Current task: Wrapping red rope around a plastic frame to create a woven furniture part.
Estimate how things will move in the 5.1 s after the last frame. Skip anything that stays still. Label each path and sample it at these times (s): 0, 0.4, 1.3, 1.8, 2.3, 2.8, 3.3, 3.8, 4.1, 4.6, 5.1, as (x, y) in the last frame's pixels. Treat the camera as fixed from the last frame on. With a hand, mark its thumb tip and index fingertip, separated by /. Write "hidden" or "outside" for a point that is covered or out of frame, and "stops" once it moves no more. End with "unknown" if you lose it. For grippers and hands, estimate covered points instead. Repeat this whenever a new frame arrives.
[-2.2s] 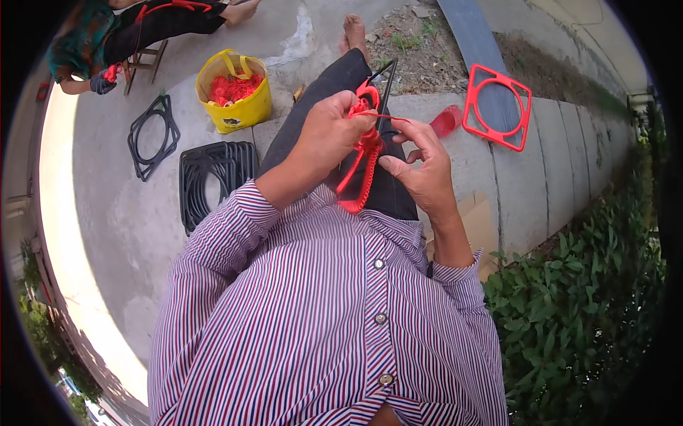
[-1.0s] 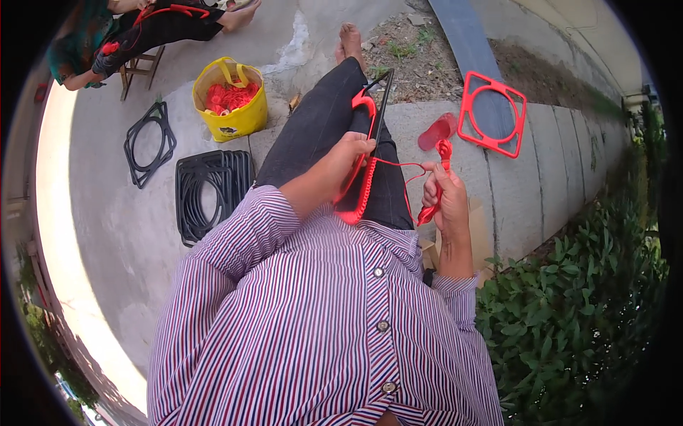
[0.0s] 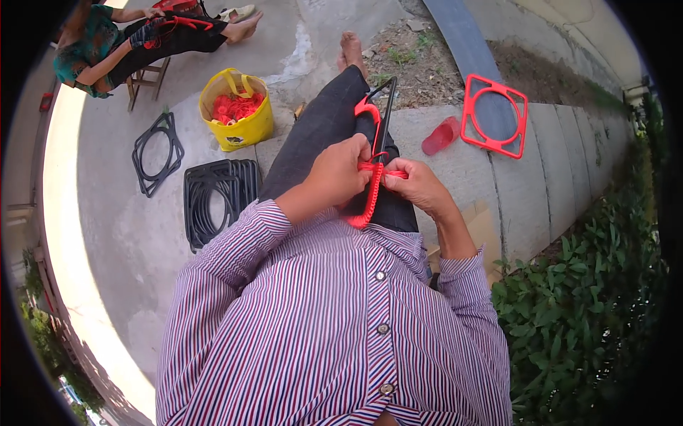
bundle of red rope: (382, 171) (542, 177) (410, 174) (496, 175) (391, 196) (372, 155) (471, 176) (423, 183) (448, 189) (291, 81) (376, 176)
left hand: (362, 179)/(363, 161) (375, 166)/(376, 162) (379, 163)/(376, 165) (372, 166)/(373, 142) (359, 145)/(350, 151) (371, 132)/(371, 142) (366, 152)/(367, 137) (373, 161)/(373, 164) (381, 159)/(377, 144) (280, 64)/(288, 54) (359, 179)/(358, 161)
right hand: (387, 179)/(386, 179) (548, 160)/(546, 154) (398, 163)/(406, 157) (504, 159)/(501, 147) (408, 194)/(400, 178) (387, 159)/(394, 139) (474, 154)/(464, 146) (409, 175)/(409, 178) (453, 165)/(428, 175) (469, 168)/(437, 167) (379, 186)/(376, 183)

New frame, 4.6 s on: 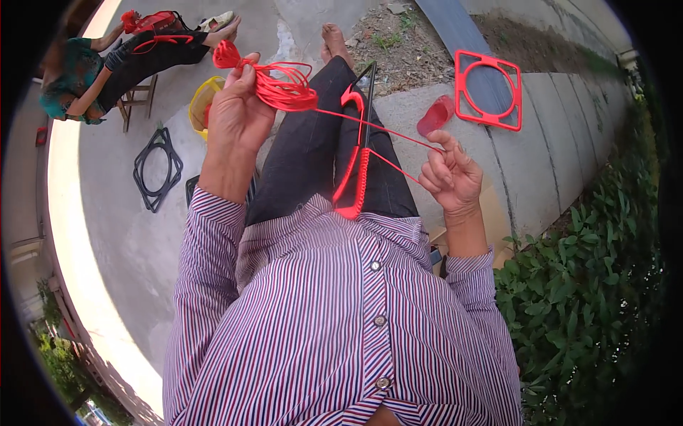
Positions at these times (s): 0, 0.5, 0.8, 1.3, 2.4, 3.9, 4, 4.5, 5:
bundle of red rope: (267, 81) (369, 163) (485, 146) (415, 156) (363, 172) (469, 154) (469, 174) (404, 173) (361, 171)
left hand: (253, 66)/(260, 55) (351, 168)/(348, 150) (351, 141)/(358, 132) (366, 155)/(377, 147) (350, 152)/(343, 160) (365, 145)/(362, 147) (365, 151)/(361, 151) (397, 168)/(405, 148) (348, 179)/(346, 166)
right hand: (461, 144)/(428, 147) (373, 172)/(370, 170) (513, 149)/(506, 143) (421, 146)/(421, 143) (368, 181)/(366, 161) (460, 144)/(464, 151) (463, 160)/(464, 165) (416, 165)/(389, 178) (370, 171)/(370, 165)

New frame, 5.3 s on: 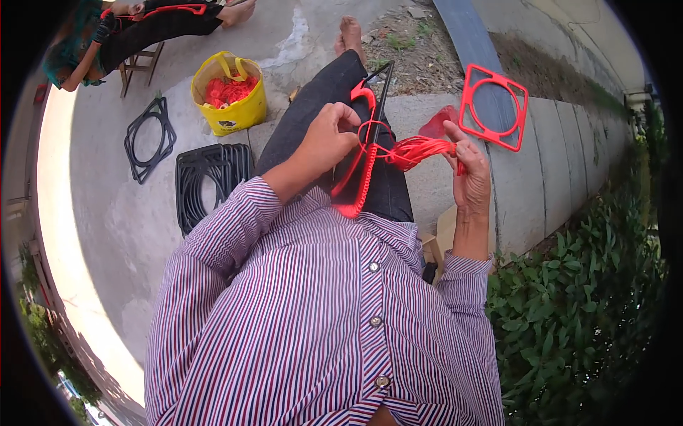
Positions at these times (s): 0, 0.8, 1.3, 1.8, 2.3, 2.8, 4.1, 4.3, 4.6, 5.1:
black plastic frame partly wrapped in red rope: (364, 138) (373, 142) (375, 147) (456, 103) (276, 125) (288, 149) (264, 161) (263, 162) (290, 150) (298, 153)
bundle of red rope: (427, 151) (458, 159) (493, 195) (473, 202) (457, 190) (397, 216) (350, 185) (374, 173) (451, 168) (506, 187)
left hand: (353, 140)/(356, 126) (373, 154)/(381, 151) (385, 174)/(382, 166) (423, 220)/(425, 180) (375, 191)/(358, 156) (345, 180)/(350, 165) (350, 192)/(348, 181) (337, 187)/(343, 150) (330, 173)/(339, 140) (351, 179)/(359, 152)
right hand: (462, 148)/(455, 145) (450, 141)/(452, 136) (498, 178)/(503, 170) (479, 183)/(482, 181) (457, 173)/(460, 169) (402, 224)/(387, 200) (361, 201)/(368, 190) (394, 172)/(400, 167) (454, 176)/(450, 172) (523, 174)/(515, 170)

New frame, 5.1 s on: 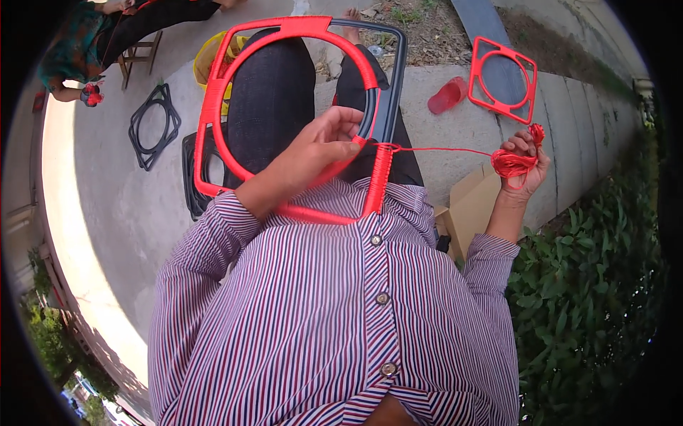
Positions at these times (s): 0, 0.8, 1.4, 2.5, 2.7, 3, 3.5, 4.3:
black plastic frame partly wrapped in red rope: (297, 113) (295, 112) (279, 97) (284, 105) (290, 108) (292, 111) (278, 97) (263, 98)
bundle of red rope: (519, 158) (445, 166) (387, 135) (394, 144) (397, 138) (395, 149) (390, 155) (394, 160)
left hand: (358, 147)/(365, 120) (371, 136)/(369, 146) (351, 86)/(355, 103) (365, 112)/(361, 126) (372, 129)/(364, 134) (371, 137)/(362, 139) (360, 90)/(351, 104) (345, 64)/(343, 76)
right hand: (536, 145)/(528, 141) (438, 153)/(439, 159) (373, 115)/(359, 130) (389, 118)/(375, 130) (391, 111)/(386, 123) (380, 132)/(381, 145) (379, 134)/(366, 148) (383, 146)/(368, 157)

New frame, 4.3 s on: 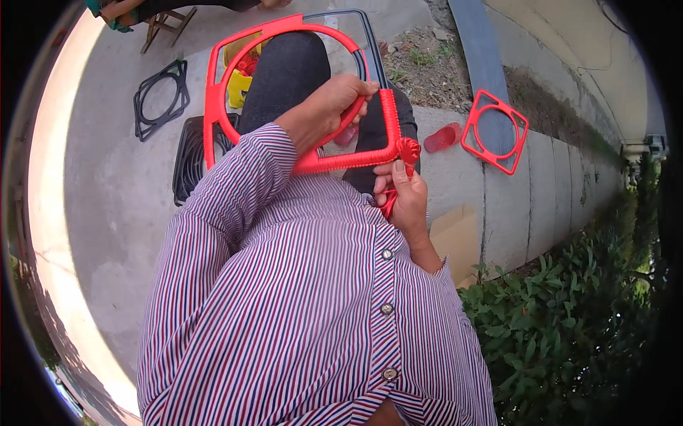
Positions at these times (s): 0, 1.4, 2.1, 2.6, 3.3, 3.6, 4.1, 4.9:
black plastic frame partly wrapped in red rope: (295, 94) (317, 103) (317, 120) (322, 120) (326, 119) (322, 119) stops
bundle of red rope: (400, 176) (440, 193) (506, 183) (396, 138) (381, 154) (437, 174) (506, 211) (467, 199)
left hand: (375, 84)/(371, 93) (394, 120)/(385, 130) (379, 147)/(374, 160) (375, 130)/(375, 146) (364, 179)/(374, 161) (364, 164)/(372, 139) (388, 169)/(381, 169) (371, 159)/(371, 156)
right hand: (393, 162)/(376, 170) (446, 171)/(435, 170) (520, 167)/(512, 158) (397, 166)/(394, 147) (374, 195)/(365, 188) (441, 179)/(433, 170) (526, 204)/(525, 200) (461, 198)/(459, 180)

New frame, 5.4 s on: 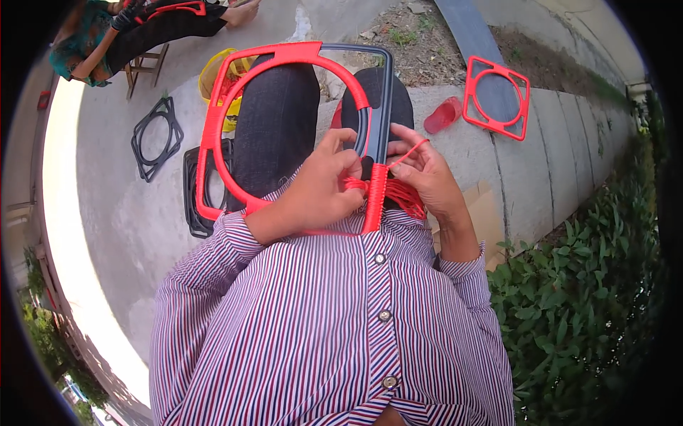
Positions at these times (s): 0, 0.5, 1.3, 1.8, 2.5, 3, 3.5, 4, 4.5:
bundle of red rope: (386, 193) (392, 171) (412, 176) (472, 182) (376, 136) (348, 144) (498, 175) (414, 160) (485, 182)
left hand: (351, 185)/(354, 176) (329, 149)/(340, 138) (373, 157)/(371, 161) (355, 139)/(356, 157) (346, 130)/(355, 148) (361, 174)/(368, 153) (352, 162)/(357, 145) (372, 165)/(366, 168) (362, 158)/(357, 154)
right hand: (396, 162)/(394, 130) (418, 183)/(420, 181) (403, 159)/(398, 167) (485, 163)/(474, 165) (383, 163)/(379, 136) (376, 182)/(363, 175) (535, 178)/(530, 180) (412, 161)/(410, 159) (485, 164)/(485, 153)

